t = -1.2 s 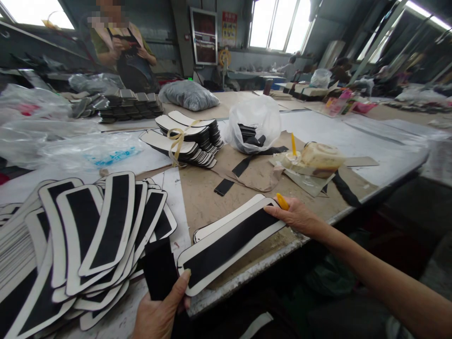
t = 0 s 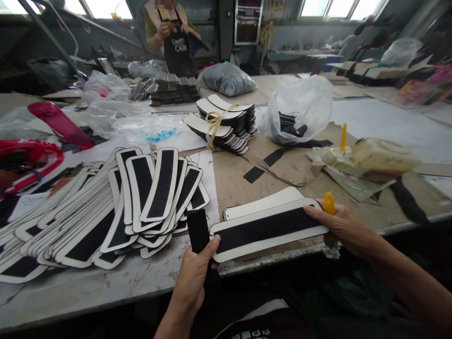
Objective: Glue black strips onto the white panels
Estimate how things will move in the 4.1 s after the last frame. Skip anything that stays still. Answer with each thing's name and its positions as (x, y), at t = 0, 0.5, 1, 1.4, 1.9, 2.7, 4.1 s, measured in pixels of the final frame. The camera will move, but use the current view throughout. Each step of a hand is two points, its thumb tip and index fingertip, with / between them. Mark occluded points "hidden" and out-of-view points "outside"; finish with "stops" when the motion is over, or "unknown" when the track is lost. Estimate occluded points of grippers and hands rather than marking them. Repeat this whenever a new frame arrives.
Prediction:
white panel with black strip: (267, 229) (263, 229) (256, 229) (260, 227) (260, 233) (256, 231) (258, 229)
bunch of black strips: (198, 233) (197, 235) (193, 233) (197, 233) (193, 231) (190, 236) (195, 237)
small glue bottle with yellow nozzle: (330, 215) (327, 217) (327, 221) (331, 222) (327, 219) (317, 215) (318, 215)
left hand: (221, 237)/(216, 245) (220, 232)/(217, 228) (216, 234)/(211, 229) (217, 232)/(210, 227) (217, 234)/(212, 233) stops
right hand: (306, 209)/(304, 216) (310, 204)/(307, 218) (304, 212)/(314, 224) (315, 204)/(320, 221) (305, 211)/(298, 216) (294, 210)/(306, 222) (298, 207)/(291, 207)

